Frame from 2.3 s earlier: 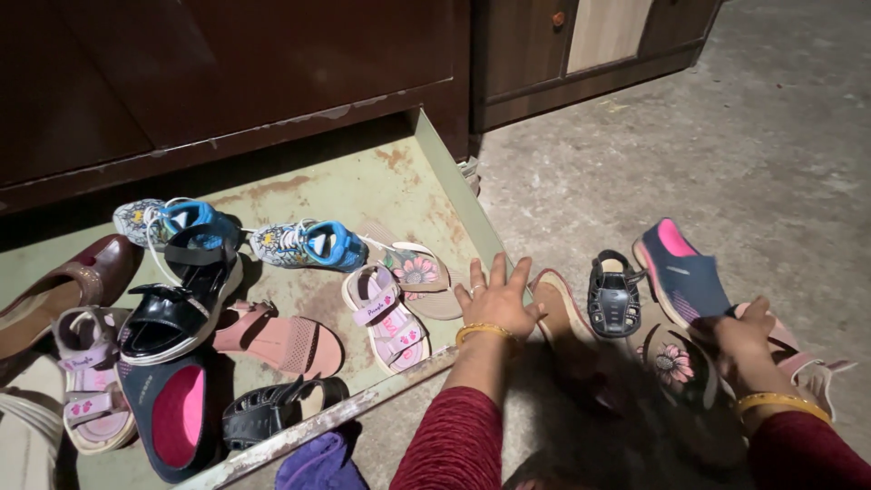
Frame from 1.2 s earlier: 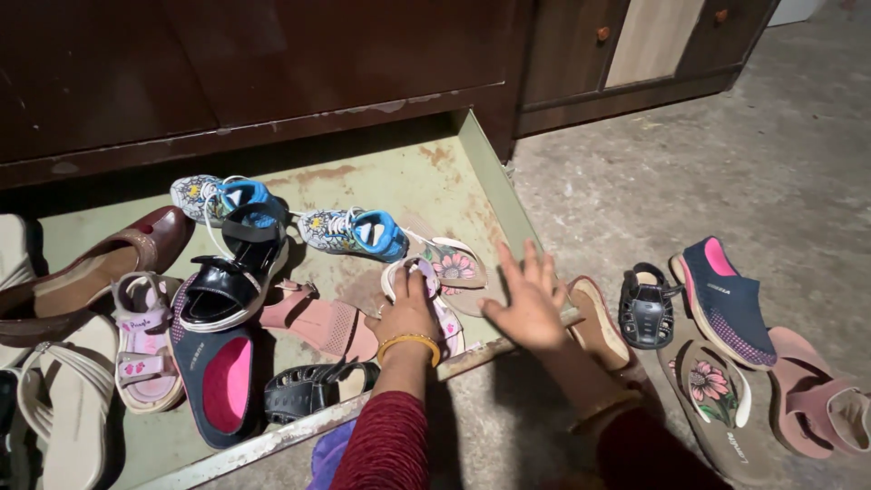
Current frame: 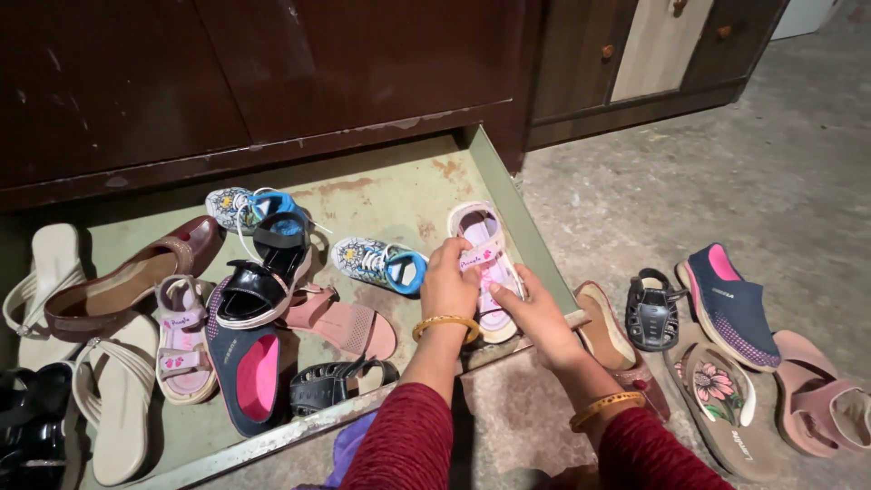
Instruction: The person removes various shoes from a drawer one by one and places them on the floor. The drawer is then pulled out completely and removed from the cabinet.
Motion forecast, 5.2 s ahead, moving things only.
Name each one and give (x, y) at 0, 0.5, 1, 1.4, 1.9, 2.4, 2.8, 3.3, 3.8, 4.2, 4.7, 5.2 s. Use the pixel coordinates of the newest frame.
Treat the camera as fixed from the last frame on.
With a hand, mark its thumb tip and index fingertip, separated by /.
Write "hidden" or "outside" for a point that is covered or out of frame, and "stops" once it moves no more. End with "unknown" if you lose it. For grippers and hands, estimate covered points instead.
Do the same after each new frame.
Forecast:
lilac child's sandal with paw print: (486, 269) (575, 275) (801, 324) outside outside outside stops
dusty pink flat sandal: (340, 324) (340, 324) (340, 324) (340, 324) (340, 324) (340, 324) (340, 324) (340, 324) (352, 304) (398, 264) (511, 276) (719, 294)
small black fisherman sandal: (342, 384) (342, 384) (342, 384) (342, 384) (342, 384) (342, 384) (342, 384) (340, 383) (378, 350) (422, 312) (527, 334) (708, 359)
left hand: (473, 269)/(465, 246) (538, 317)/(507, 249) (633, 358)/(616, 286) (646, 375)/(633, 304) (614, 366)/(600, 299) (507, 342)/(489, 285) (379, 350)/(367, 305) (354, 372)/(366, 351) (377, 323)/(379, 312) (433, 290)/(441, 281) (540, 307)/(550, 301) (688, 345)/(687, 336)
right hand: (495, 287)/(510, 265) (582, 287)/(575, 275) (798, 339)/(803, 339) outside outside (609, 285)/(646, 249) (453, 315)/(470, 266) (430, 334)/(437, 283) (431, 321)/(446, 288) (481, 278)/(468, 283) (586, 274)/(574, 277) (797, 327)/(786, 327)

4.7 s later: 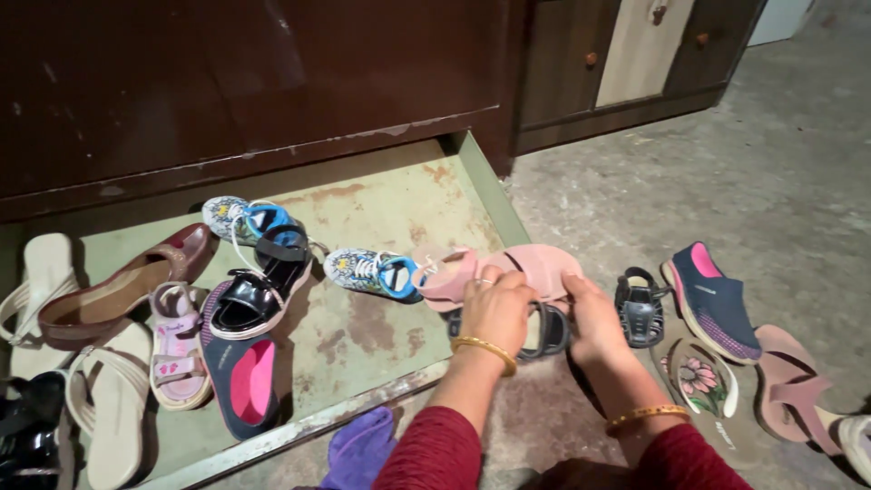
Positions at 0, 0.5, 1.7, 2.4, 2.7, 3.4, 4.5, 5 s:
dusty pink flat sandal: (498, 276) (694, 289) (850, 353) (818, 347) stops
small black fisherman sandal: (514, 331) (683, 348) (778, 428) (773, 429) (776, 462) stops
left hand: (525, 304)/(535, 298) (666, 336)/(665, 328) (749, 458)/(737, 413) (759, 482)/(745, 414) outside/(749, 428) (697, 383)/(695, 340) (277, 331)/(228, 283) (281, 317)/(248, 269)
right hand: (569, 271)/(558, 275) (769, 317)/(760, 318) outside (777, 423)/(797, 415) (807, 462)/(804, 450) (756, 358)/(774, 323) (358, 312)/(353, 265) (371, 323)/(364, 296)

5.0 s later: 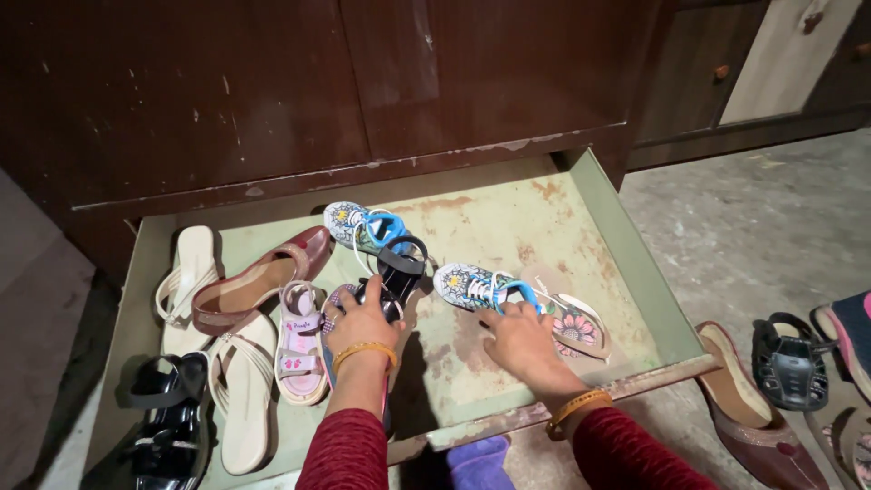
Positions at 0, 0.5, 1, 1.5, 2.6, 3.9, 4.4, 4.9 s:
blue patterned child's sneaker: (487, 290) (491, 319) (533, 326) (649, 330) (733, 268) (780, 297) stops
glossy black sandal with bow: (389, 283) (403, 293) (450, 300) (493, 352) (500, 350) (500, 350) (491, 343) (551, 302)
left hand: (403, 326)/(375, 274) (400, 325)/(392, 295) (470, 332)/(440, 308) (503, 371)/(496, 342) (704, 349)/(689, 310) (496, 340)/(467, 301) (497, 345)/(481, 333) (531, 282)/(515, 281)
right hand: (490, 343)/(482, 313) (518, 337)/(504, 317) (563, 345)/(552, 305) (676, 356)/(679, 309) (743, 311)/(726, 280) (546, 366)/(534, 327) (539, 384)/(528, 340) (547, 363)/(564, 299)

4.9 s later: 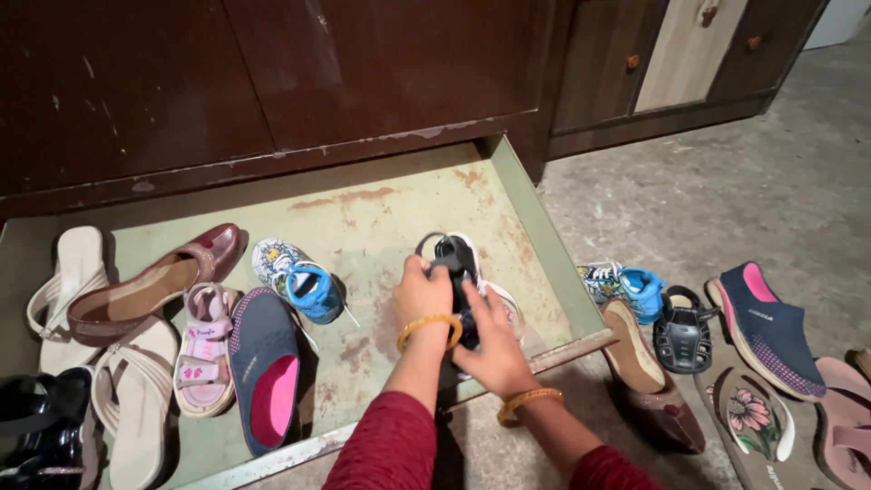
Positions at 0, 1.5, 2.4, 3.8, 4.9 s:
glossy black sandal with bow: (453, 286) (696, 239) (707, 260) stops
floral flip-flop: (501, 310) (501, 310) (501, 310) (563, 231) hidden
left hand: (438, 267)/(424, 267) (529, 310)/(512, 265) (518, 326)/(503, 284) (515, 333)/(502, 285) unknown
right hand: (455, 347)/(470, 283) (682, 254)/(728, 241) (640, 265)/(647, 229) (580, 264)/(588, 252) (783, 284)/(803, 258)

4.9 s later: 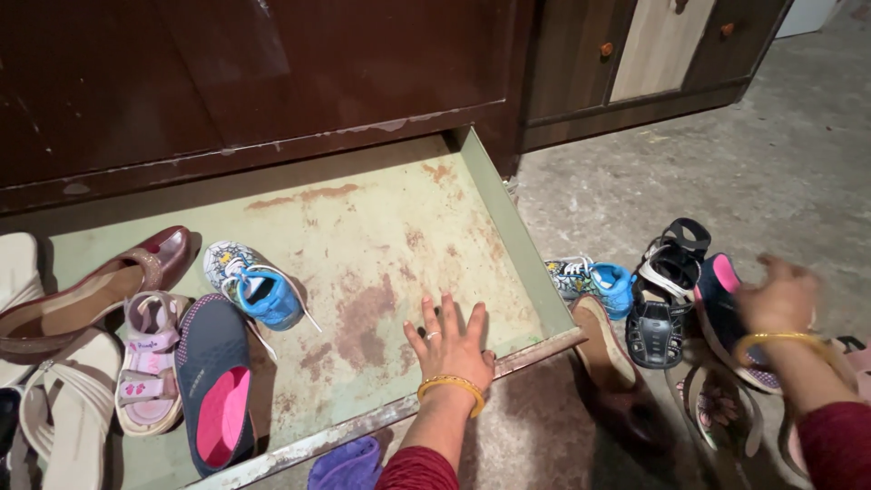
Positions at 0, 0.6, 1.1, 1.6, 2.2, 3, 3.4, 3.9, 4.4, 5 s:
blue patterned child's sneaker: (253, 284) (253, 284) (253, 284) (253, 284) (253, 284) (253, 284) (253, 284) (253, 284) (253, 284) (264, 308)
navy slip-on shoe with pink lining: (214, 384) (214, 384) (214, 384) (226, 372) (282, 320) (564, 248) (772, 283) (853, 364) hidden hidden
right hand: (746, 285)/(765, 259) (432, 340)/(426, 301) (375, 385)/(359, 341) (363, 386)/(349, 338) (335, 411)/(323, 333) (552, 312)/(587, 280) (738, 337)/(793, 316) (794, 399)/(852, 375) (570, 304)/(587, 260) (373, 343)/(362, 295)

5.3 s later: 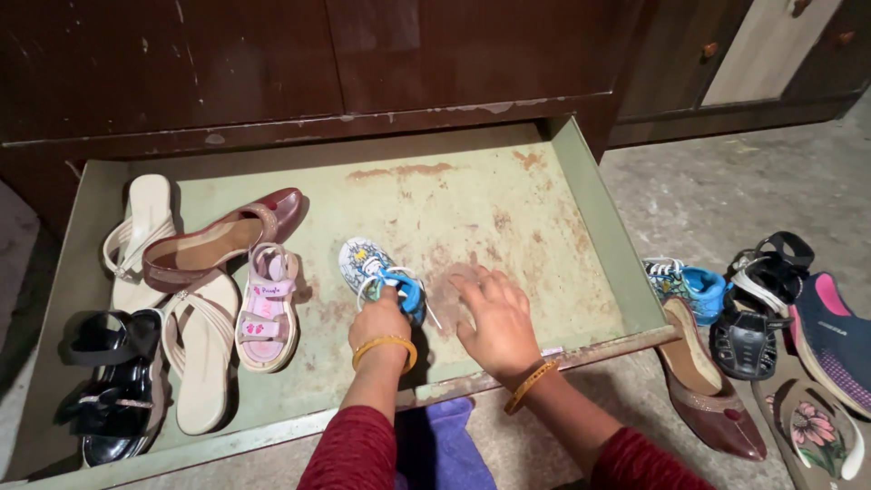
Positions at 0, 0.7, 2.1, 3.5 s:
blue patterned child's sneaker: (380, 278) (469, 287) (814, 387) (814, 387)
lilac child's sandal with paw print: (268, 308) (268, 308) (268, 308) (284, 321)
left hand: (394, 309)/(391, 296) (483, 328)/(475, 307) (457, 349)/(453, 313) (286, 352)/(278, 337)
right hand: (463, 325)/(455, 278) (485, 332)/(490, 304) (682, 342)/(711, 301) (394, 360)/(390, 313)

